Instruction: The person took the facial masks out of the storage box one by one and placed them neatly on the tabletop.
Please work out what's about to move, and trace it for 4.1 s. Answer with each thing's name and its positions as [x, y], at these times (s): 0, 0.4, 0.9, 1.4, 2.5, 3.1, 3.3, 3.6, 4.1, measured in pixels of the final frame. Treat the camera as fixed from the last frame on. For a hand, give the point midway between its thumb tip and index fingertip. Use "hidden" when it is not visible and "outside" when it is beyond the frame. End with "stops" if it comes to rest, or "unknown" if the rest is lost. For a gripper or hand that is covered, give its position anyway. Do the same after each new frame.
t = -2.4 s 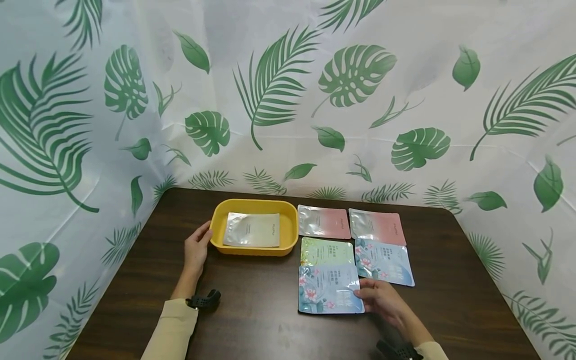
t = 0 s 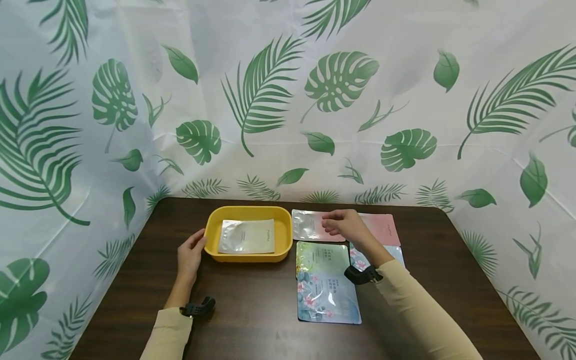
cream and silver facial mask packet: [248, 236] [248, 236] [248, 236] [248, 236] [240, 235] [245, 230] [250, 228] [263, 228] [298, 234]
right hand: [332, 220] [307, 211] [282, 215] [281, 228] [276, 233] [276, 223] [282, 221] [296, 221] [332, 229]

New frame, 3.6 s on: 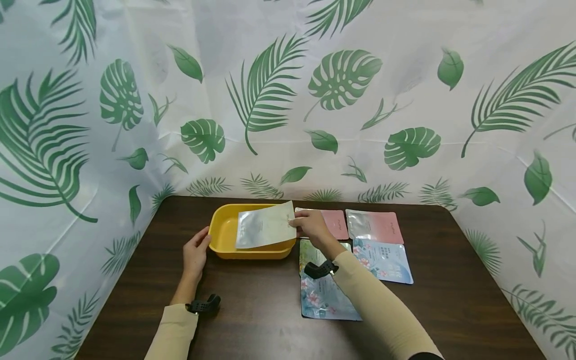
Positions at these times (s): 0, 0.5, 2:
cream and silver facial mask packet: [266, 226] [301, 232] hidden
right hand: [299, 219] [336, 227] unknown

